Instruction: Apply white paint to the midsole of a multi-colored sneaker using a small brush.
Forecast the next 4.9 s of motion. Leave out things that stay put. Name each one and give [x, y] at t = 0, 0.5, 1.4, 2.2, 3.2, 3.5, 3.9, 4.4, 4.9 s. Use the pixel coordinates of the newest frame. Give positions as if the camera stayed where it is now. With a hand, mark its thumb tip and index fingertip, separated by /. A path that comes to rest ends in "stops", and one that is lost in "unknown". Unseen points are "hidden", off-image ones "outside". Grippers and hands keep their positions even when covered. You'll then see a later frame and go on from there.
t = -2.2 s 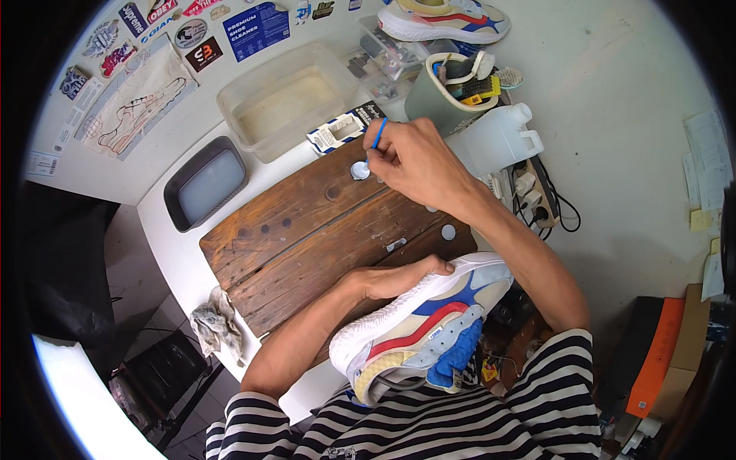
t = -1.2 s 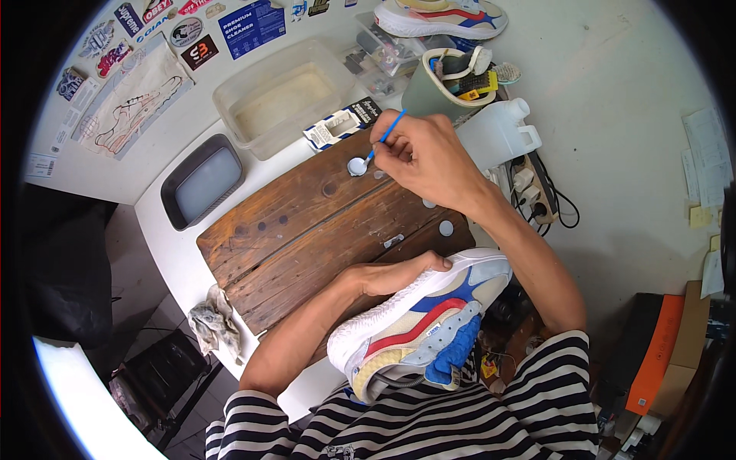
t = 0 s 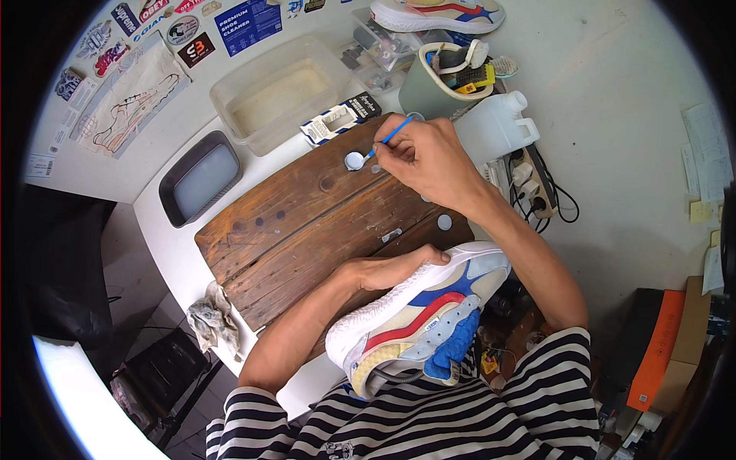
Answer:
small blue paintbrush: [388, 137] [535, 251] [512, 293] [511, 293] [518, 287] stops
right hand: [380, 151]/[385, 145] [544, 248]/[537, 239] [510, 305]/[505, 300] [509, 301]/[503, 296] [515, 296]/[511, 290] stops

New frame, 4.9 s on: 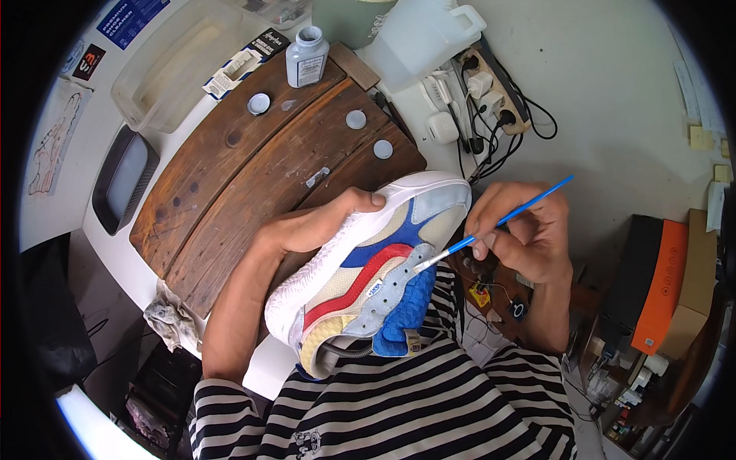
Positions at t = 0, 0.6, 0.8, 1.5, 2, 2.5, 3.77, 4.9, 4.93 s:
small blue paintbrush: [492, 225] [498, 224] [496, 224] [503, 226] [503, 226] [502, 233] [497, 267] [500, 261] [502, 264]
right hand: [490, 234]/[483, 227] [492, 235]/[487, 228] [493, 234]/[487, 225] [493, 241]/[487, 231] [492, 242]/[488, 233] [492, 244]/[486, 238] [480, 275]/[473, 267] stops

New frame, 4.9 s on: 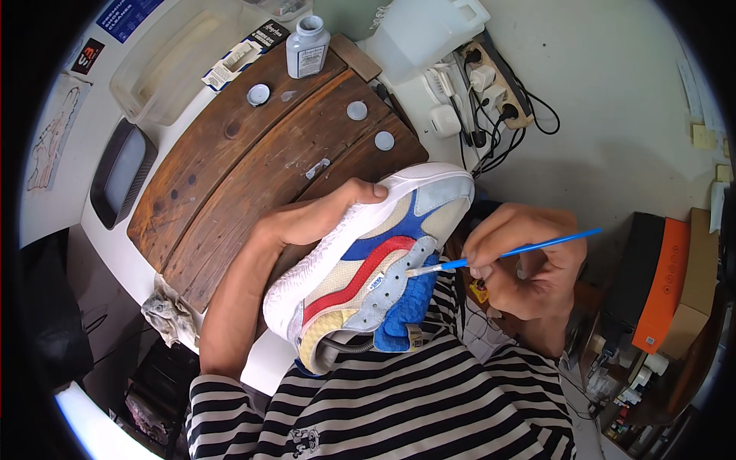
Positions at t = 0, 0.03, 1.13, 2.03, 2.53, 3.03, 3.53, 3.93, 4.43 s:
small blue paintbrush: [504, 253] [506, 256] [262, 54] [524, 219] [500, 235] [507, 236] [512, 234] [507, 238] [516, 243]
right hand: [479, 271]/[473, 262] [482, 269]/[478, 260] [264, 69]/[275, 68] [527, 216]/[524, 211] [495, 237]/[495, 228] [493, 237]/[494, 228] [501, 234]/[502, 225] [497, 234]/[500, 229] [499, 241]/[505, 234]

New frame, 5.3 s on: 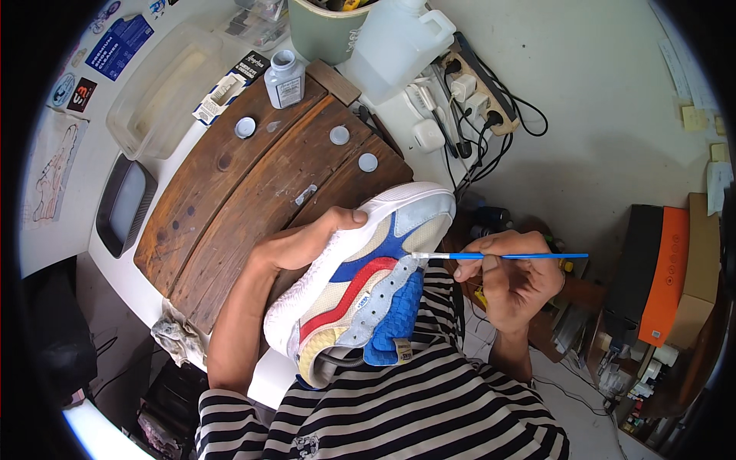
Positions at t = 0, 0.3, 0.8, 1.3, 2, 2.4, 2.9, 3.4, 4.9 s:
multi-colored sneaker: [358, 283] [357, 283] [357, 282] [356, 282] [358, 282] [357, 282] [358, 282] [358, 283] [364, 261]
small blue paintbrush: [500, 255] [503, 255] [497, 259] [492, 267] [499, 269] [484, 280] [495, 271] [499, 261] [563, 255]
left hand: [359, 212]/[370, 236] [355, 210]/[367, 231] [355, 208]/[369, 234] [355, 209]/[373, 233] [357, 212]/[372, 233] [357, 212]/[371, 237] [359, 212]/[372, 240] [355, 212]/[370, 228] [310, 219]/[356, 224]
right hand: [478, 256]/[486, 247] [482, 254]/[490, 246] [480, 258]/[488, 250] [476, 263]/[482, 258] [474, 270]/[482, 259] [467, 275]/[470, 266] [468, 270]/[477, 260] [468, 263]/[476, 254] [582, 256]/[574, 243]

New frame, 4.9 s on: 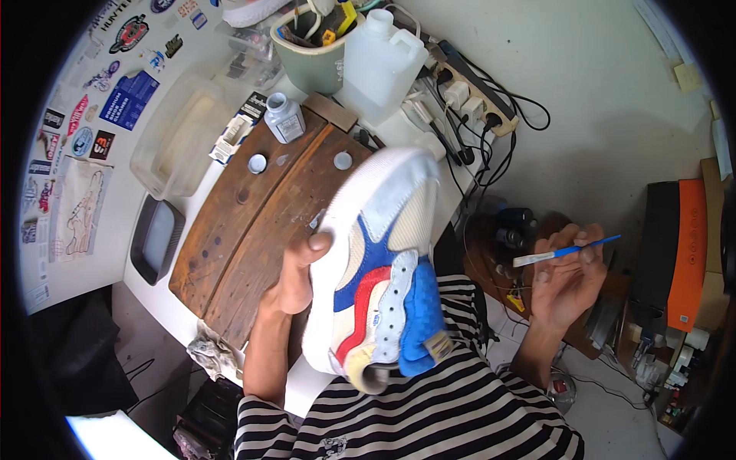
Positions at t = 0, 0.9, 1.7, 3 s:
multi-colored sneaker: [375, 274] [412, 241] [441, 222] [412, 203]
small blue paintbrush: [567, 251] [543, 212] [550, 150] [511, 253]
left hand: [321, 240]/[367, 241] [371, 323]/[379, 268] [388, 309]/[381, 219] [385, 274]/[365, 208]
right hand: [586, 249]/[577, 237] [554, 236]/[546, 207] [563, 176]/[553, 152] [487, 248]/[495, 236]

